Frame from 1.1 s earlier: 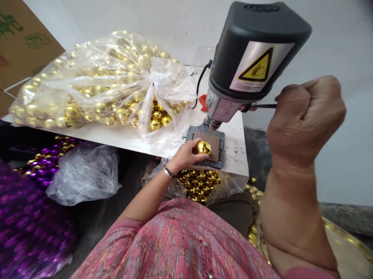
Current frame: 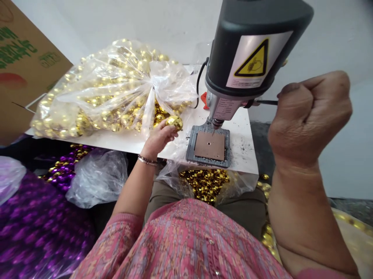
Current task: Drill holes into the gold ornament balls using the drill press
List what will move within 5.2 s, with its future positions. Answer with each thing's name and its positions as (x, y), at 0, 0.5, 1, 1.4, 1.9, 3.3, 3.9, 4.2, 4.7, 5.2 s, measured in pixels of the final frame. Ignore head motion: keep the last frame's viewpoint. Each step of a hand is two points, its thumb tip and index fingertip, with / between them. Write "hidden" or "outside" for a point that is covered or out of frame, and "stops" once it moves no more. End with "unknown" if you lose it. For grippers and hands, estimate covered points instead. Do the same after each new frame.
gold ornament ball: (175, 123) (201, 135) (208, 138) (211, 139) (211, 140) hidden hidden hidden hidden hidden
gold ornament ball: hidden (159, 127) (159, 127) (159, 127) (159, 127) (159, 127) (160, 123) (182, 132) (202, 140) (210, 139)
drill press lever with red knob: (269, 102) (269, 101) (269, 103) (266, 105) (262, 112) (271, 100) stops
left hand: (177, 126)/(176, 120) (202, 135)/(200, 128) (211, 144)/(209, 132) (212, 148)/(211, 134) (211, 148)/(212, 134) (182, 144)/(184, 136) (165, 130)/(160, 120) (184, 139)/(182, 122) (203, 147)/(201, 134) (208, 145)/(210, 136)
right hand: (296, 82)/(286, 102) (293, 83)/(293, 101) (291, 89)/(294, 103) (284, 100)/(272, 109) (266, 121)/(263, 122) (308, 74)/(292, 95) (294, 83)/(287, 101) (299, 81)/(292, 99) (293, 81)/(297, 101) (290, 85)/(296, 101)

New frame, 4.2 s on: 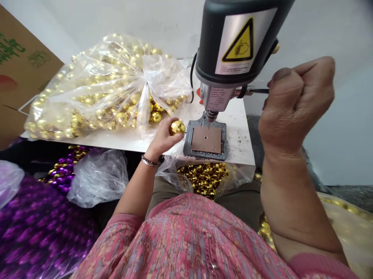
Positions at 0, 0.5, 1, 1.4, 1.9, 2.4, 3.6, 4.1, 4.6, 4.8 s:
gold ornament ball: (178, 127) (199, 134) (206, 133) (208, 132) (208, 133) (208, 133) (204, 154) hidden hidden hidden
drill press lever with red knob: (261, 91) (260, 90) (262, 89) (260, 90) (254, 96) (254, 100) (261, 89) (261, 91) stops
left hand: (181, 134)/(178, 117) (200, 141)/(198, 128) (205, 139)/(206, 130) (209, 140)/(209, 129) (209, 141)/(210, 129) (209, 141)/(210, 131) (203, 164)/(209, 146) (198, 163)/(201, 151) (157, 121)/(157, 116) (163, 125)/(160, 116)
right hand: (289, 65)/(282, 85) (282, 66)/(287, 87) (279, 69)/(286, 87) (278, 74)/(283, 92) (263, 101)/(261, 105) (258, 109)/(258, 111) (290, 62)/(284, 81) (294, 70)/(278, 87) (288, 78)/(279, 90) (289, 80)/(274, 93)

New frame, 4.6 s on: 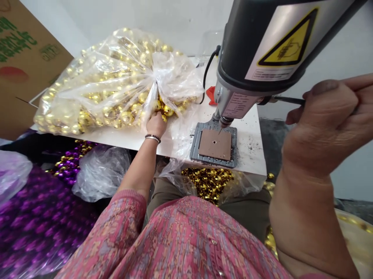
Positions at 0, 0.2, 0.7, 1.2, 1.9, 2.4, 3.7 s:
gold ornament ball: (163, 117) (167, 118) (201, 136) (207, 136) (217, 138) (217, 138) (209, 149)
drill press lever with red knob: (290, 100) (289, 100) (289, 101) (293, 101) (293, 99) (283, 106) (291, 97)
left hand: (164, 120)/(164, 116) (170, 125)/(167, 116) (204, 142)/(201, 132) (211, 137)/(207, 135) (219, 145)/(217, 128) (219, 146)/(217, 130) (215, 153)/(210, 148)
right hand: (331, 86)/(314, 99) (336, 89)/(310, 103) (323, 86)/(309, 101) (324, 89)/(328, 109) (310, 92)/(312, 110) (294, 113)/(286, 119) (331, 74)/(321, 90)

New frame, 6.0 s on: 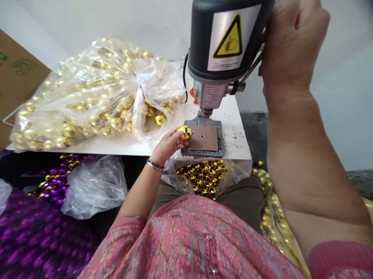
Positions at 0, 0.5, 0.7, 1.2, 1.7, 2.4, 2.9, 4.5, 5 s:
gold ornament ball: (185, 133) (196, 132) (196, 131) (203, 132) (204, 132) (204, 132) (204, 132) hidden hidden
gold ornament ball: (160, 119) (160, 119) (160, 119) (160, 119) (160, 119) (160, 119) (160, 119) (189, 130) (198, 130)
drill press lever with red knob: (252, 68) (249, 70) (248, 70) (249, 70) (255, 79) (244, 98) (245, 97) hidden hidden
left hand: (185, 131)/(186, 130) (200, 134)/(198, 127) (200, 135)/(198, 126) (205, 138)/(204, 131) (209, 139)/(205, 126) (208, 139)/(207, 129) (208, 139)/(205, 132) (191, 129)/(190, 129) (203, 133)/(198, 128)
right hand: outside/(282, 19) outside/(278, 21) outside/(281, 21) outside/(282, 19) (280, 39)/(290, 59) (249, 112)/(241, 110) (255, 104)/(244, 107) unknown

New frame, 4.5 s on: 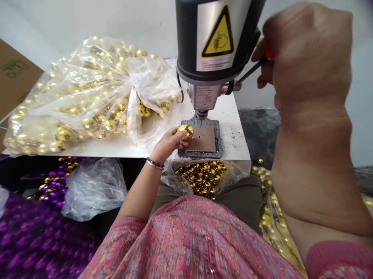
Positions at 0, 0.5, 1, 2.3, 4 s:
gold ornament ball: (185, 132) (195, 131) (200, 133) (202, 133) hidden
drill press lever with red knob: hidden hidden (251, 70) (239, 101) (248, 82)
left hand: (187, 130)/(187, 130) (200, 134)/(195, 129) (203, 140)/(200, 126) (204, 141)/(201, 126) (158, 116)/(156, 114)

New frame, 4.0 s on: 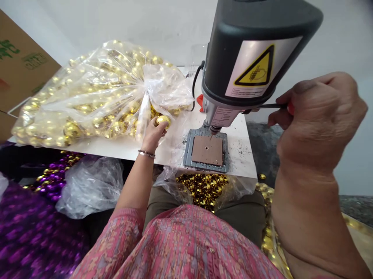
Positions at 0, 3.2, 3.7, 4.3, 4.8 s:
gold ornament ball: (163, 122) (207, 142) stops
drill press lever with red knob: (271, 106) hidden (274, 94) (262, 120) (255, 122)
left hand: (167, 122)/(165, 119) (211, 151)/(209, 136) (212, 151)/(210, 137) (212, 152)/(212, 142) (213, 151)/(211, 143)

